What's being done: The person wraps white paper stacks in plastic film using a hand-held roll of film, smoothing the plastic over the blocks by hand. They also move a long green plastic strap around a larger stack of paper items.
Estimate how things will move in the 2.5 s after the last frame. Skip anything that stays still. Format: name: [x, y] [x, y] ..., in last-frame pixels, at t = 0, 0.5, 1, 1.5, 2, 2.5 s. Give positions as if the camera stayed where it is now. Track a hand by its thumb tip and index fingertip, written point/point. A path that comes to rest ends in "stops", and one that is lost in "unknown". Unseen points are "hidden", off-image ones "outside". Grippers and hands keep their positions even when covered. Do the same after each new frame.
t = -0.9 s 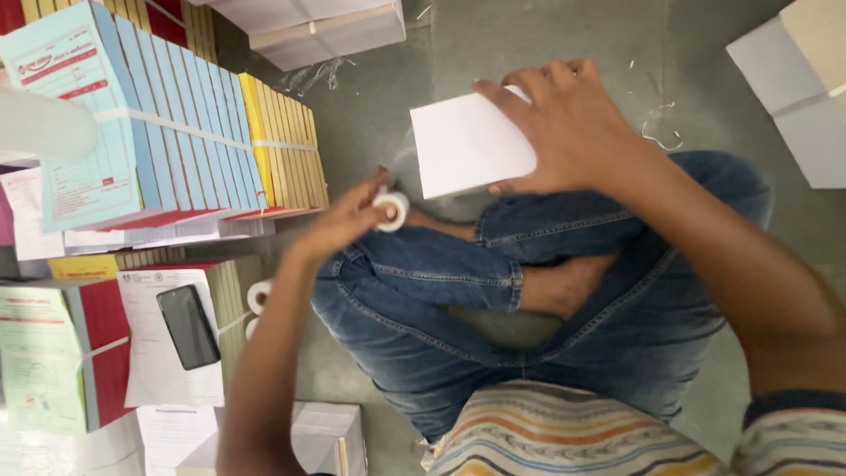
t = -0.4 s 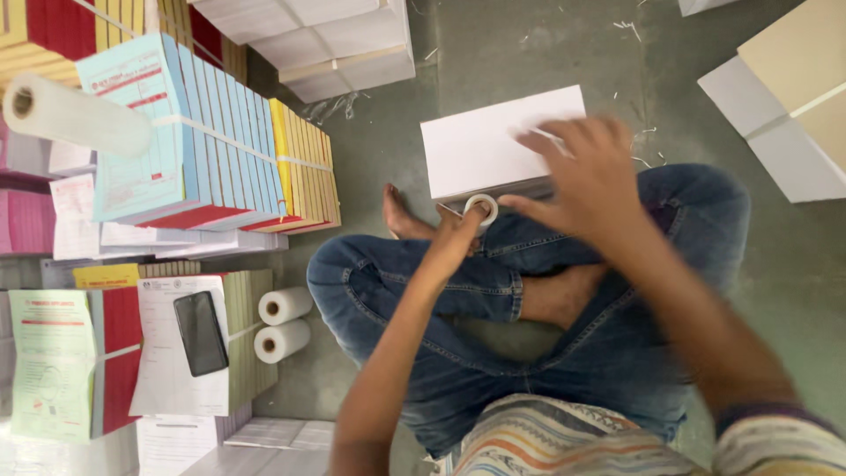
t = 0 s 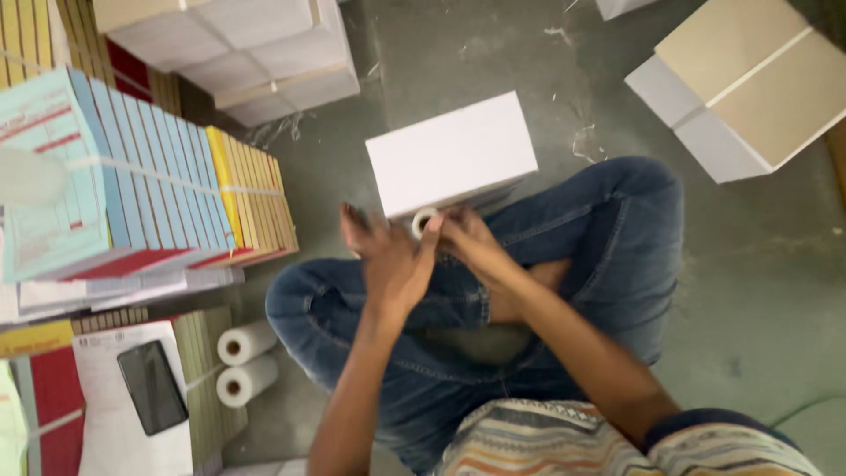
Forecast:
small roll of clear plastic film: [427, 225] [532, 223] [505, 59] [465, 85] [342, 144] [377, 234]
left hand: [443, 216]/[397, 212] [501, 166]/[462, 102] [501, 170]/[464, 98] [482, 70]/[482, 74] [344, 138]/[366, 126] [373, 227]/[362, 195]
right hand: [445, 221]/[437, 212] [532, 227]/[529, 196] [514, 48]/[500, 52] [485, 57]/[459, 84] [457, 89]/[477, 112] [465, 89]/[484, 107]

